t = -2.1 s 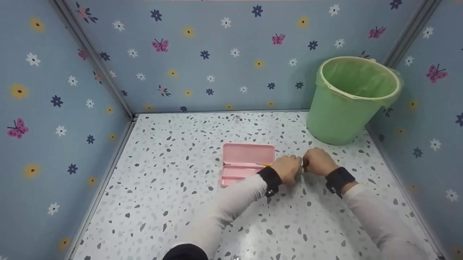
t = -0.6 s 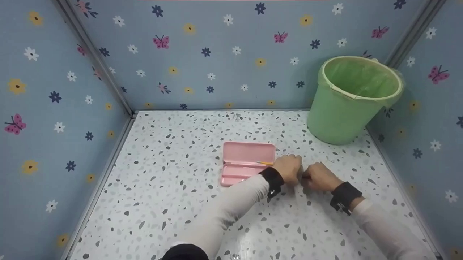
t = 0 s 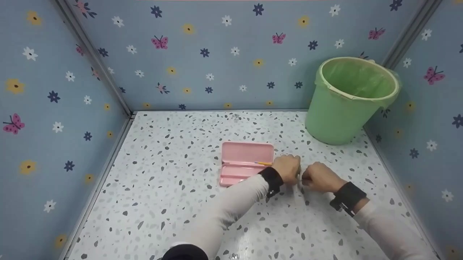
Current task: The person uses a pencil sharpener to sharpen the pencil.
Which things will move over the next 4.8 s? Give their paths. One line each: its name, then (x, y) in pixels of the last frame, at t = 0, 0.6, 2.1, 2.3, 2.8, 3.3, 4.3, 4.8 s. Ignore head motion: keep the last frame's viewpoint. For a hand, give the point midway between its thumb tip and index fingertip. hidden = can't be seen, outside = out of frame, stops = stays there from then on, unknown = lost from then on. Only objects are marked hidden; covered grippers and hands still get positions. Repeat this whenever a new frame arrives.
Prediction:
right hand: (301, 181) (302, 175) (300, 159) (298, 160) (297, 166) (295, 174) (298, 180) (300, 170)

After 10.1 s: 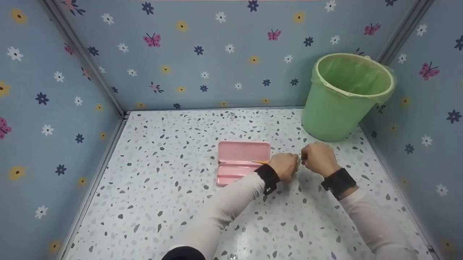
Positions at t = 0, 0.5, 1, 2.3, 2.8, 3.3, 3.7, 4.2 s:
right hand: (299, 157) (297, 157) (295, 167) (295, 180) (300, 177) (299, 174) (297, 166) (298, 161)

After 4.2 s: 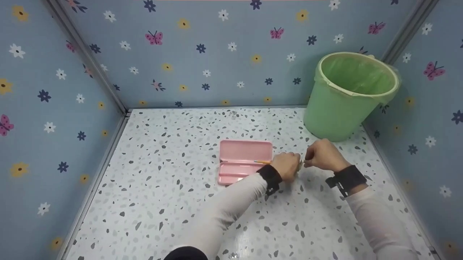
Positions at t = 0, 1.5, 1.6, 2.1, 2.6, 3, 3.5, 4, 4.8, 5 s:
right hand: (300, 160) (296, 158) (296, 159) (297, 165) (299, 172) (298, 176) (300, 178) (304, 175) (301, 166) (301, 162)

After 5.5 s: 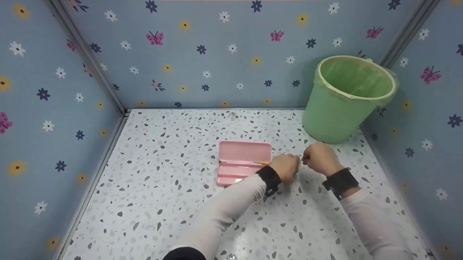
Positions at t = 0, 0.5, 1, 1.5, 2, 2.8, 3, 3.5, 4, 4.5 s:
right hand: (299, 159) (298, 158) (297, 163) (297, 173) (296, 178) (297, 178) (298, 177) (299, 169) (300, 165) (299, 160)

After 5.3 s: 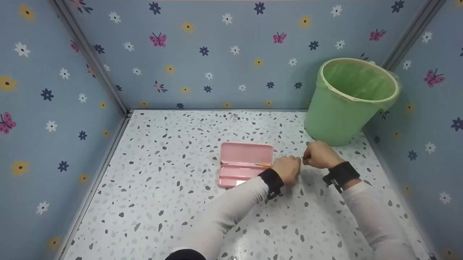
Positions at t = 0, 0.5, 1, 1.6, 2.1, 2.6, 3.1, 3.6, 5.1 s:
right hand: (300, 159) (298, 162) (300, 172) (299, 177) (299, 181) (302, 180) (303, 173) (301, 164) (297, 172)

